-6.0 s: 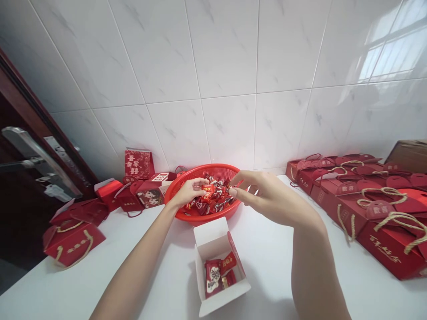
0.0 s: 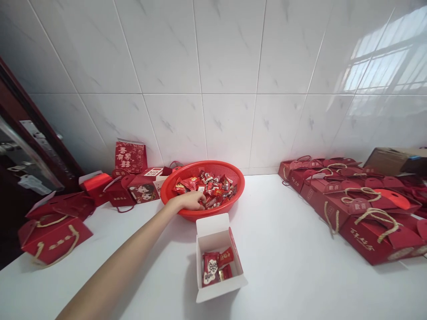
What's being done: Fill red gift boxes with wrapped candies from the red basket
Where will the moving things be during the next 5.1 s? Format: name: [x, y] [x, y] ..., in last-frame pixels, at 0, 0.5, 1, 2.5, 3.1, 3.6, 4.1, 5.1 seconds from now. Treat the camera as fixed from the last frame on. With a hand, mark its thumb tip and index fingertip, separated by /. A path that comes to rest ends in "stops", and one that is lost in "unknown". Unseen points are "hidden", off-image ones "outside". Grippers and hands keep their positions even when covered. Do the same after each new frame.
left hand: [202, 208]/[202, 207] [207, 188]/[207, 190] [206, 202]/[212, 200] [198, 211]/[208, 208] [208, 206]/[206, 204] [210, 200]/[209, 197] [196, 196]/[202, 192] [192, 211]/[200, 203]

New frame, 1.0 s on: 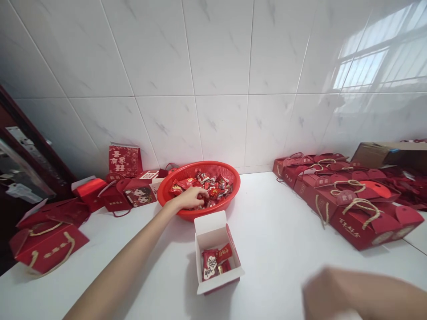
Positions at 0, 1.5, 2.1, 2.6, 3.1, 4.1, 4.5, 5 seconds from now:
left hand: [203, 202]/[209, 200] [196, 211]/[205, 208] [205, 206]/[203, 204] [207, 199]/[206, 197] [193, 196]/[198, 193] [189, 211]/[197, 203] [185, 194]/[194, 185] [187, 200]/[192, 195]
right hand: [301, 315]/[295, 310] [219, 186]/[218, 183] [216, 196]/[216, 188] [215, 202]/[218, 190] [214, 201]/[217, 189] [214, 203]/[219, 194] stops

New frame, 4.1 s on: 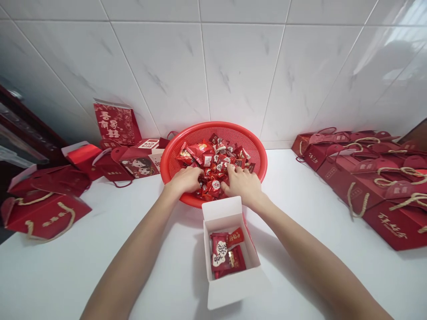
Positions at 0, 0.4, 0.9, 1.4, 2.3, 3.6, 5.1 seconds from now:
small red gift box with white interior: [230, 252] [230, 252] [230, 252] [230, 252] [230, 252] [235, 255] [392, 286]
orange-red wrapped candy: hidden hidden hidden [204, 171] [218, 166] hidden hidden
left hand: [195, 188]/[203, 179] [190, 169]/[199, 159] [191, 176]/[198, 169] [208, 168]/[207, 158] [209, 155]/[215, 154] [208, 244]/[229, 233] [274, 242]/[278, 238]
right hand: [223, 181]/[229, 171] [223, 179]/[227, 171] [222, 179]/[227, 173] [223, 176]/[228, 170] [225, 169]/[224, 168] [250, 232]/[247, 205] [414, 307]/[393, 253]

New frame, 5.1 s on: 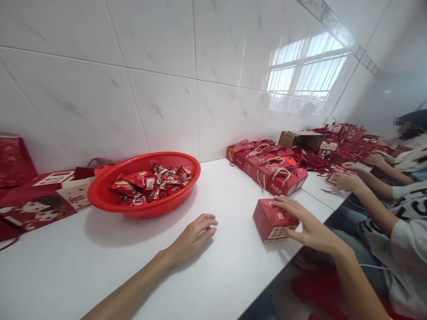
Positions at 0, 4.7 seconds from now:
left hand: [214, 227]/[219, 226] [149, 233]/[132, 241]
right hand: [283, 225]/[271, 202] [154, 239]/[171, 240]

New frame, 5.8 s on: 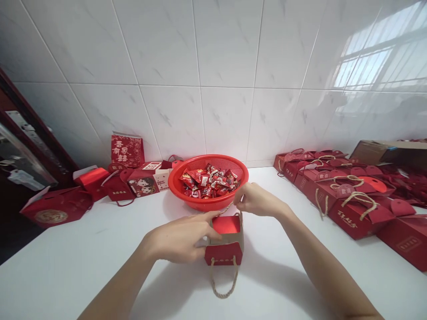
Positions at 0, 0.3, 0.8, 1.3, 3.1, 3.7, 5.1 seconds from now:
red gift box with rope handles: [224, 241] [223, 242] [228, 241] [232, 243] [234, 234] [235, 227] [235, 227]
left hand: [206, 251]/[223, 254] [207, 250]/[232, 221] [224, 248]/[227, 209] [225, 242]/[230, 216] [204, 205]/[196, 215] [212, 202]/[219, 184] [224, 169]/[214, 177]
right hand: [243, 207]/[239, 212] [228, 216]/[223, 209] [242, 242]/[219, 197] [241, 259]/[228, 213] [239, 228]/[239, 187] [218, 178]/[216, 175] [220, 183]/[226, 179]

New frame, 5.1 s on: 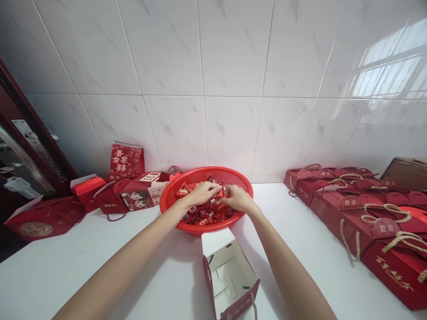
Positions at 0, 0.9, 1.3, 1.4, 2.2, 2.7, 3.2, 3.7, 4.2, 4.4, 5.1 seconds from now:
bunch of red and white wrapped candies: [223, 193] [225, 183] [225, 184] [226, 184] [231, 187] [231, 187] [229, 185] [228, 185] [232, 180] stops
left hand: [225, 187]/[214, 195] [219, 182]/[217, 186] [223, 181]/[223, 182] [223, 180]/[224, 181] [217, 214]/[221, 206] [213, 200]/[218, 200] [217, 187]/[217, 176] [221, 182]/[222, 178] [218, 180]/[220, 183] [212, 207]/[215, 205] [218, 218]/[225, 209]
right hand: [221, 202]/[228, 198] [222, 180]/[227, 181] [219, 181]/[226, 182] [219, 180]/[226, 182] [228, 178]/[231, 179] [227, 178]/[231, 179] [226, 178]/[230, 180] [224, 179]/[230, 182] [227, 178]/[233, 178] stops

